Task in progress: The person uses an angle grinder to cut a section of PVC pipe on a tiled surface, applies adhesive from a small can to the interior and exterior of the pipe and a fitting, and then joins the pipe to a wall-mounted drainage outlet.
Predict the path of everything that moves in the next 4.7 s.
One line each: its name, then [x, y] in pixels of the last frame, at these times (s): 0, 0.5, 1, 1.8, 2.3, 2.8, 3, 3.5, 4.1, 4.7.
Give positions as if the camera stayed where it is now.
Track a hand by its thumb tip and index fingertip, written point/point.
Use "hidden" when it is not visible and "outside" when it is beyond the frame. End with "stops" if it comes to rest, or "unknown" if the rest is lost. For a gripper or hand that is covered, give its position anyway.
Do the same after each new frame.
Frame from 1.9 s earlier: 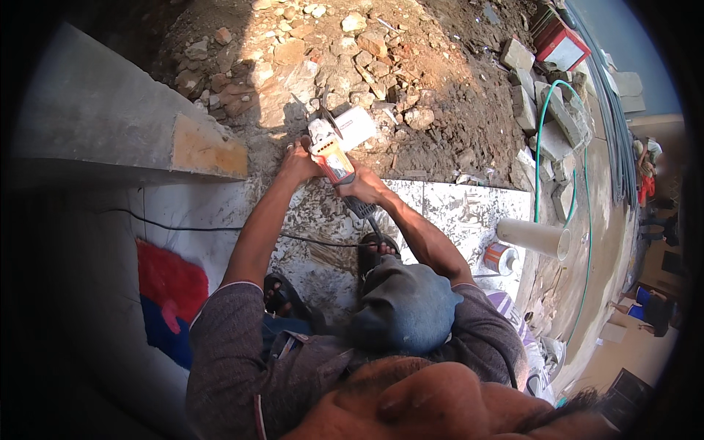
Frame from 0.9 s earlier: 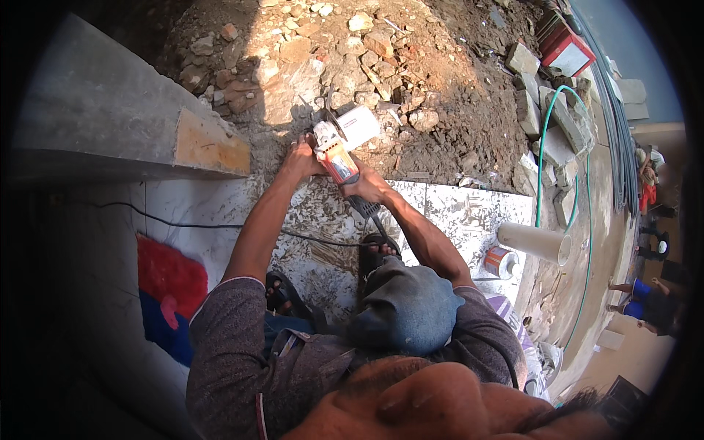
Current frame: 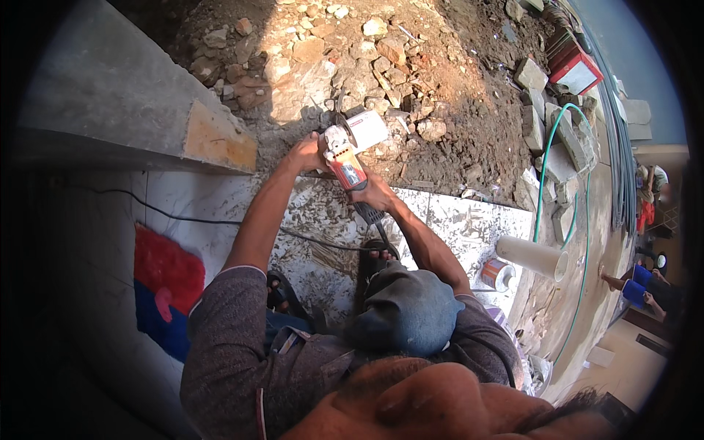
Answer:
red and black angle grinder: [349, 170] [356, 173] [360, 175] [388, 170] [350, 171] [349, 173] [350, 174] [350, 172] [349, 172] [353, 176]
right hand: [351, 198]/[349, 168] [356, 201]/[355, 166] [358, 203]/[356, 175] [383, 202]/[387, 180] [351, 202]/[354, 176] [350, 201]/[352, 177] [351, 202]/[352, 175] [353, 201]/[356, 176] [351, 201]/[353, 174] [356, 203]/[357, 171]

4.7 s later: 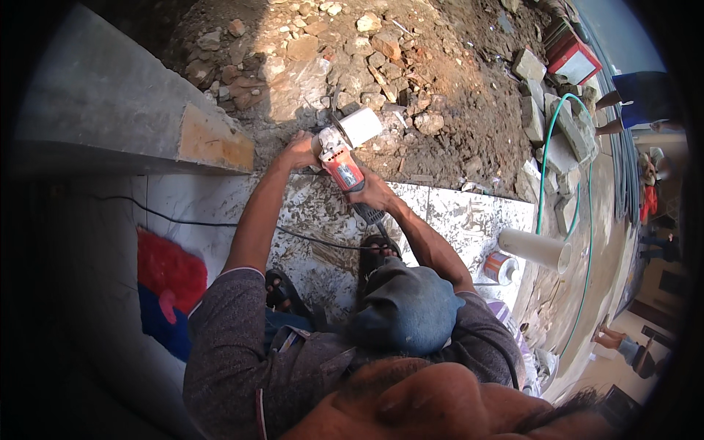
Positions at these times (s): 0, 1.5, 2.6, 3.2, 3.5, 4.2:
red and black angle grinder: [344, 172] [351, 171] [379, 154] [372, 157] [346, 178] [304, 211]
left hand: [324, 168]/[318, 140] [318, 136]/[325, 135] [359, 133]/[387, 134] [386, 180]/[385, 165] [353, 198]/[359, 194] [313, 233]/[308, 216]
right hand: [349, 199]/[349, 167] [352, 200]/[349, 164] [372, 182]/[372, 165] [358, 189]/[364, 170] [341, 218]/[338, 194] [318, 254]/[316, 224]

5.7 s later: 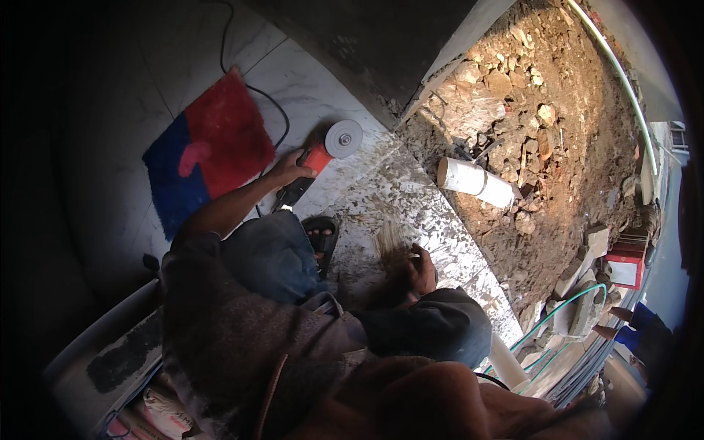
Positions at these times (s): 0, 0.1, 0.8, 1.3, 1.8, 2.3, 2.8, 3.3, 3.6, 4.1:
red and black angle grinder: [317, 159] [314, 158] [307, 152] [300, 153] [295, 146] [371, 162] stops
short white PVC pipe piece: [497, 191] [497, 191] [497, 191] [497, 191] [491, 186] [529, 231] [521, 262] [520, 262] [479, 257] [481, 246]
left hand: [315, 174]/[311, 156] [312, 169]/[305, 153] [300, 163]/[300, 149] [304, 170]/[291, 144] [288, 172]/[272, 147] [401, 187]/[426, 139] [473, 268]/[519, 230] [474, 274]/[508, 230] [443, 273]/[470, 233] [449, 256]/[483, 228]
right hand: [409, 264]/[415, 246] [409, 264]/[414, 246] [406, 259]/[410, 240] [408, 255]/[413, 238] [501, 187]/[505, 192] [497, 242]/[506, 236] [484, 277]/[531, 246] [489, 274]/[517, 238] [453, 273]/[478, 241] [462, 255]/[480, 230]

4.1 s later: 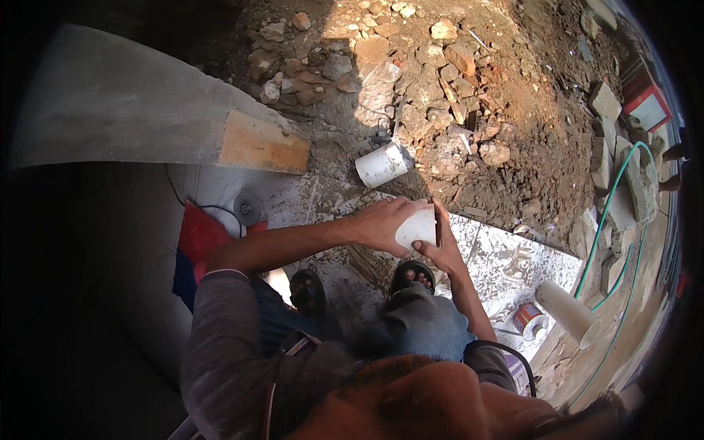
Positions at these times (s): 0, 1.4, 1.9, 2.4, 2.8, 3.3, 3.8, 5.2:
short white PVC pipe piece: [417, 227] [450, 193] [426, 197] [454, 200] [430, 148] [438, 161] [412, 190] [417, 177]
short scuffed white PVC pipe piece: [382, 165] [382, 165] [382, 165] [380, 162] [385, 165] [379, 167] [393, 165] [456, 198]
left hand: [403, 252]/[425, 201] [452, 206]/[435, 163] [431, 198]/[417, 169] [396, 167]/[385, 163] [365, 164]/[364, 170] [369, 162]/[373, 158] [396, 176]/[396, 168] [431, 182]/[437, 169]
right hand: [416, 244]/[433, 202] [474, 188]/[462, 175] [450, 189]/[444, 183] [470, 192]/[477, 182] [434, 132]/[447, 128] [458, 146]/[459, 148] [439, 167]/[432, 162] [574, 323]/[581, 323]

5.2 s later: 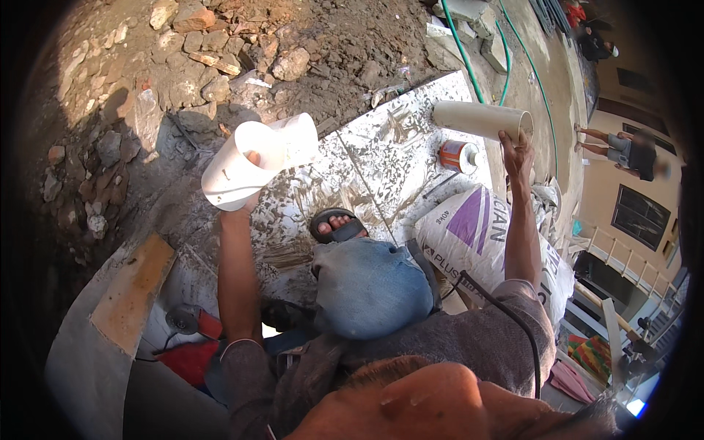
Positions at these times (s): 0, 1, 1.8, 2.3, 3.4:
short white PVC pipe piece: [239, 167] [231, 210] [242, 206] [229, 198] hidden
short scuffed white PVC pipe piece: [289, 141] [282, 194] [298, 207] [293, 210] hidden
long white PVC pipe: [482, 120] [318, 122] [324, 111] [307, 116] hidden
small orange adhesive can: [459, 156] [459, 156] [459, 156] [459, 156] [577, 144]
left hand: [253, 159]/[248, 140] [245, 195]/[234, 174] [251, 196]/[244, 176] [247, 193]/[242, 169] unknown
right hand: [501, 131]/[507, 124] [395, 105]/[384, 95] [396, 97]/[382, 89] [438, 98]/[446, 86] [560, 175]/[541, 67]

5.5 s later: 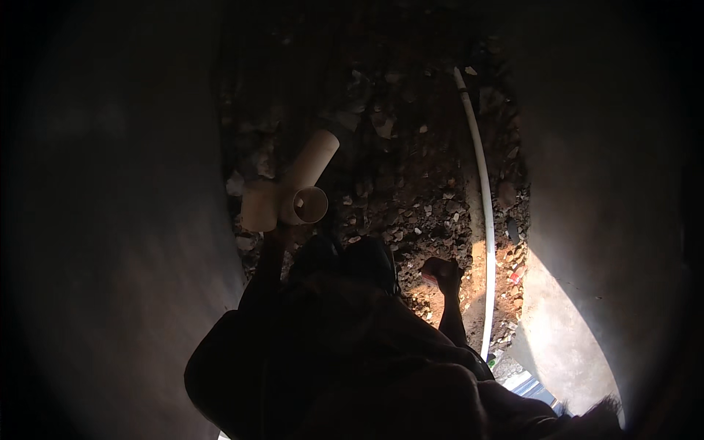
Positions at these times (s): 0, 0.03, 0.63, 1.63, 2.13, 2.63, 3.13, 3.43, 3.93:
short white PVC pipe piece: [260, 206] [257, 199] [276, 101] outside outside outside outside outside outside
short scuffed white PVC pipe piece: [304, 205] [303, 197] [316, 94] outside outside outside outside outside outside
long white PVC pipe: [309, 165] [309, 155] [311, 62] outside outside outside outside outside outside
small orange adhesive can: [436, 271] [435, 264] [437, 155] [442, 45] [423, 8] outside outside outside [397, 27]
left hand: [272, 214]/[280, 206] [272, 206]/[280, 199] [296, 94]/[299, 95] outside outside outside outside outside outside
right hand: [432, 274]/[452, 258] [431, 267]/[452, 250] [428, 147]/[442, 129] [434, 40]/[449, 41] [420, 6]/[435, 6] outside outside outside [392, 26]/[406, 33]

